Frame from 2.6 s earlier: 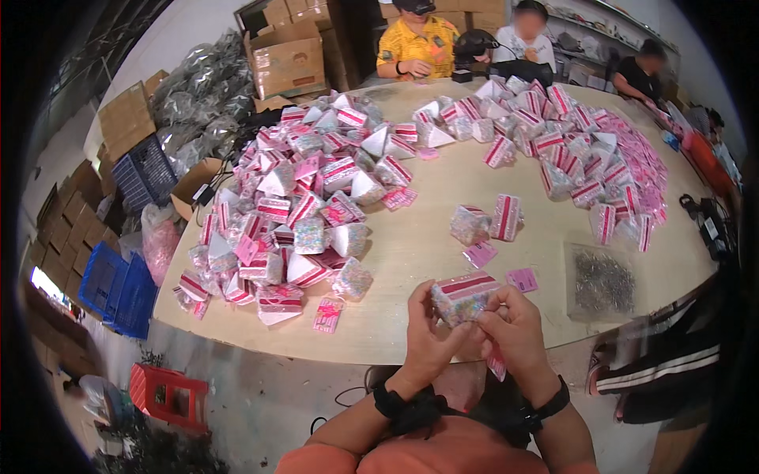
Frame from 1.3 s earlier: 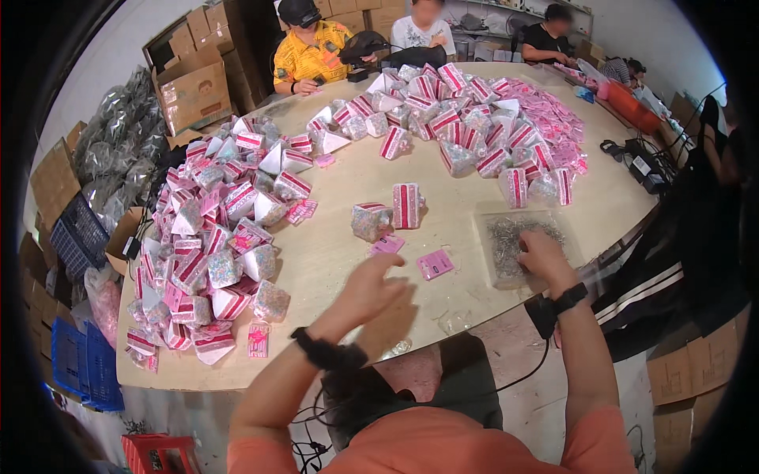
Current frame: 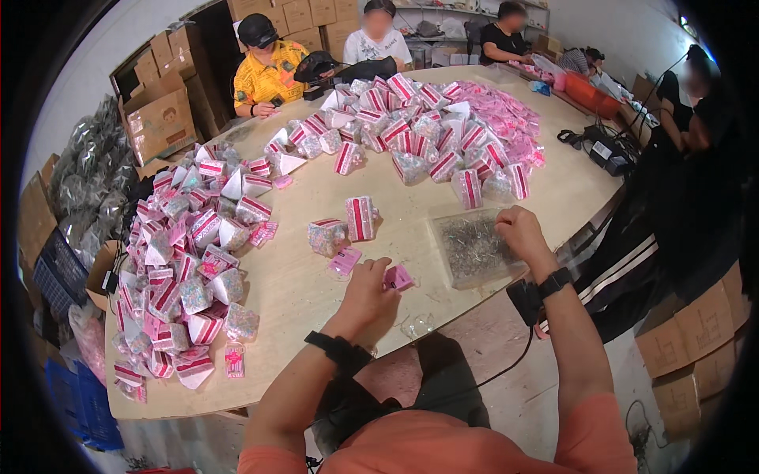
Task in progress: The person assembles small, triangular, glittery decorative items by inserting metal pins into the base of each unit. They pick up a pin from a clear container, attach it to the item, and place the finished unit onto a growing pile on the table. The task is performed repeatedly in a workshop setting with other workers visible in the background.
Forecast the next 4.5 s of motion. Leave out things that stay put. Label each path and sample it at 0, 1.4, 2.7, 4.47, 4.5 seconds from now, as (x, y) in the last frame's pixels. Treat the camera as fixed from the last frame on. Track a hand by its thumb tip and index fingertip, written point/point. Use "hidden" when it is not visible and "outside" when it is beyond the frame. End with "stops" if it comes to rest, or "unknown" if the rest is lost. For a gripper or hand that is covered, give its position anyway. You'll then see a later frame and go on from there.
pink paper tag: (397, 278) (404, 320) (400, 368) hidden hidden
small metal pin: hidden (385, 303) (381, 331) (381, 319) (381, 319)
left hand: (391, 291)/(387, 262) (388, 324)/(378, 305) (382, 341)/(386, 314) (356, 307)/(357, 314) (356, 308)/(358, 315)
right hand: (500, 227)/(500, 222) (405, 299)/(403, 297) (386, 331)/(380, 339) (388, 321)/(388, 311) (389, 320)/(390, 310)

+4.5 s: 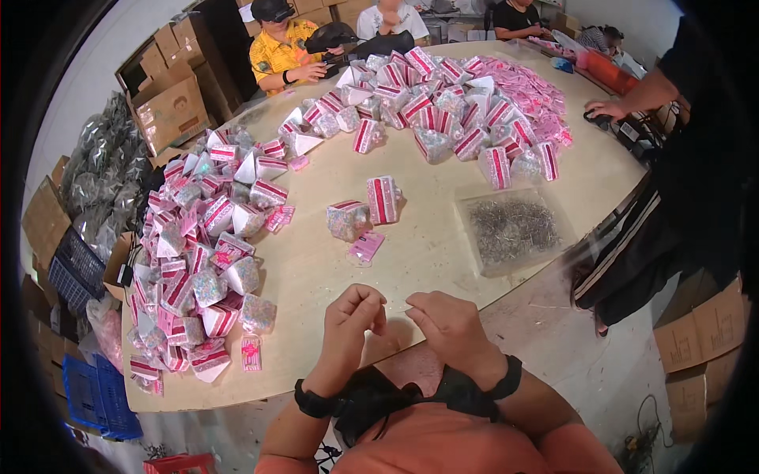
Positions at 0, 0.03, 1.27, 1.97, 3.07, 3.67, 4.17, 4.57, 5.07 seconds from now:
glittery cake-slice ornament: (347, 219) (347, 219) (319, 231) (324, 287) stops
small metal pin: (404, 310) (405, 311) (409, 294) (355, 305) (347, 306) (351, 304) hidden hidden hidden
left hand: (378, 298)/(379, 305) (378, 299)/(380, 305) (313, 257)/(313, 240) (341, 311)/(317, 284) (344, 322)/(310, 286) (344, 320)/(302, 286) (348, 316)/(300, 284) stops
right hand: (413, 313)/(413, 302) (413, 312)/(414, 302) (417, 301)/(416, 295) (372, 313)/(363, 304) (365, 318)/(351, 307) (369, 317)/(360, 310) (373, 316)/(365, 309) stops

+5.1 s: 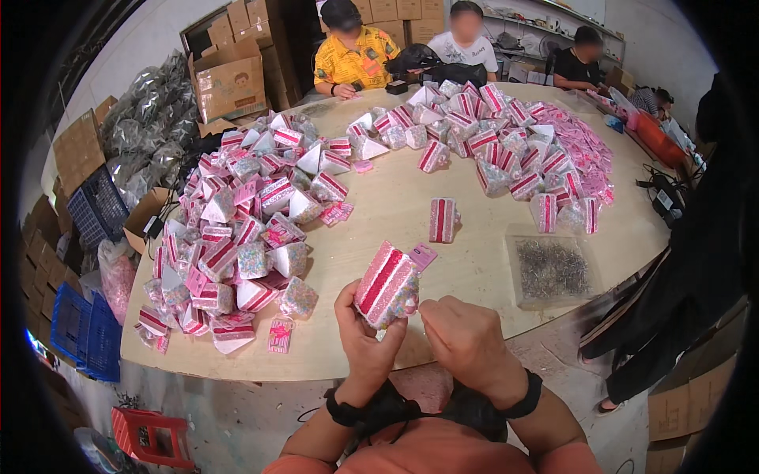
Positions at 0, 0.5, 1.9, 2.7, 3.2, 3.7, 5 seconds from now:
glittery cake-slice ornament: (387, 287) (387, 286) (330, 270) hidden hidden hidden hidden
pink paper tag: (421, 256) (421, 256) (421, 256) (421, 256) (415, 254) (406, 249) (454, 288)
left hand: (402, 319)/(359, 279) (404, 316)/(360, 281) (338, 292)/(310, 268) (387, 275)/(383, 257) (410, 261)/(403, 249) (404, 251)/(400, 248) (452, 296)/(458, 293)
right hand: (429, 319)/(429, 317) (430, 315)/(431, 314) (433, 296)/(437, 301) (540, 270)/(539, 266) (549, 259)/(549, 260) (540, 250)/(534, 247) (488, 289)/(483, 284)

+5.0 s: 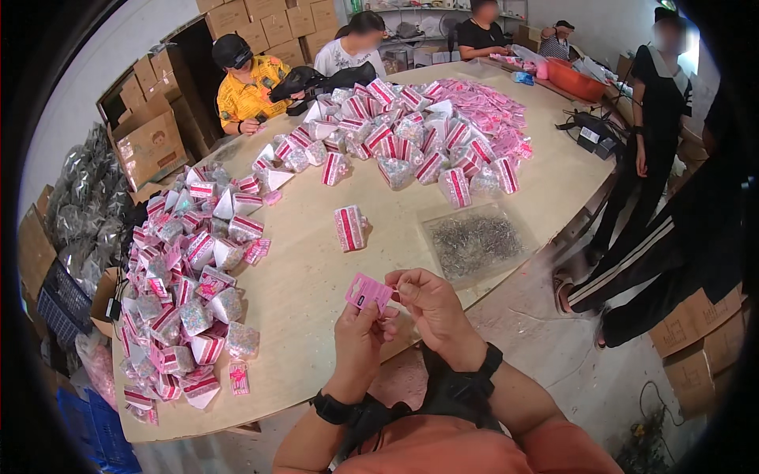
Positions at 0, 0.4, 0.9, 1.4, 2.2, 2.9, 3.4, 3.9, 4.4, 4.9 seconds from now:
pink paper tag: (369, 293) (358, 296) (386, 315) (395, 340) (412, 351) hidden hidden hidden hidden (439, 340)
small metal pin: (394, 288) (397, 292) (389, 295) (383, 309) hidden hidden hidden hidden hidden (409, 304)
left hand: (371, 300)/(379, 296) (361, 305)/(369, 298) (372, 321)/(382, 332) (376, 308)/(373, 310) (368, 347)/(369, 315) (349, 329)/(343, 337) (339, 325)/(339, 341) (353, 320)/(354, 334) (353, 286)/(351, 292) (364, 232)/(332, 208)
right hand: (402, 284)/(397, 281) (402, 291)/(401, 287) (396, 286)/(392, 283) (393, 295)/(387, 295) (372, 327)/(373, 335) (362, 336)/(363, 327) (360, 344)/(364, 341) (372, 335)/(376, 334) (393, 320)/(392, 315) (415, 301)/(409, 302)

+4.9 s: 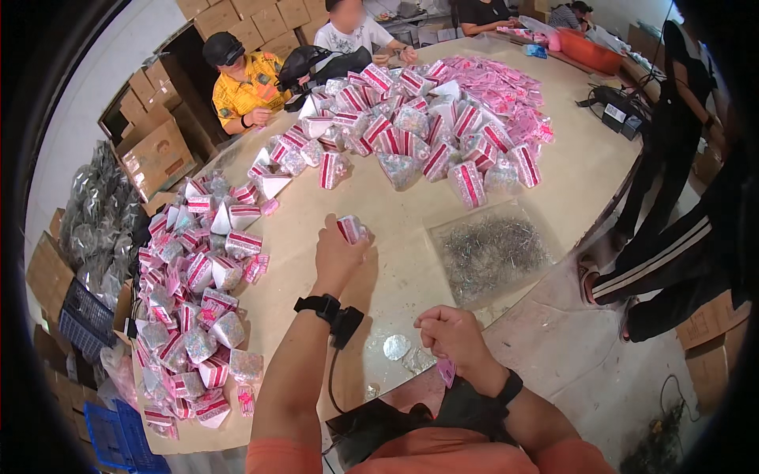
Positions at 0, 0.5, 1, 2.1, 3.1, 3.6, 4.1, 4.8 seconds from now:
glittery cake-slice ornament: (351, 230) (333, 310) (303, 336) (296, 344) (307, 339) (313, 342) (192, 320) hidden
pink paper tag: (446, 371) hidden hidden hidden hidden (374, 381) hidden hidden
small metal pin: (415, 326) (376, 333) (324, 365) (320, 365) hidden hidden hidden hidden
left hand: (367, 241)/(331, 216) (350, 336)/(308, 287) (331, 365)/(276, 321) (328, 369)/(271, 334) (345, 358)/(278, 339) (346, 359)/(288, 334) (186, 335)/(191, 323) (321, 380)/(309, 355)
right hand: (422, 323)/(416, 324) (392, 344)/(386, 334) (340, 371)/(329, 362) (333, 367)/(323, 363) (341, 356)/(336, 351) (334, 355)/(335, 336) (353, 351)/(352, 347) (492, 298)/(490, 283)

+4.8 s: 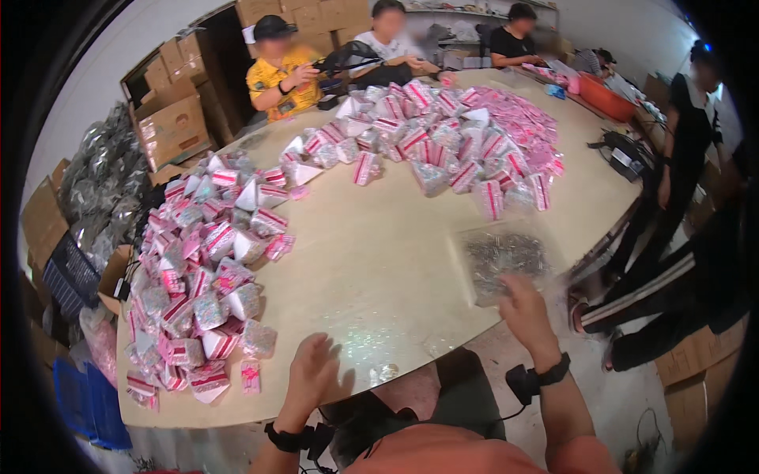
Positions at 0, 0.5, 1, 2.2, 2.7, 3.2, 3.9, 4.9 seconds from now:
bunch of pink paper tags: hidden hidden hidden (541, 171) (541, 171) (534, 167) (533, 166) (561, 147)
left hand: (333, 363)/(323, 337) (345, 369)/(339, 347) (344, 365)/(340, 346) (365, 392)/(355, 361) (371, 394)/(351, 370) (364, 400)/(344, 380) (372, 400)/(348, 374) (373, 400)/(354, 369)
right hand: (503, 299)/(503, 285) (484, 311)/(491, 309) (487, 304)/(493, 303) (551, 202)/(551, 171) (551, 155)/(559, 141) (528, 152)/(542, 142) (524, 156)/(535, 147) (563, 152)/(563, 132)

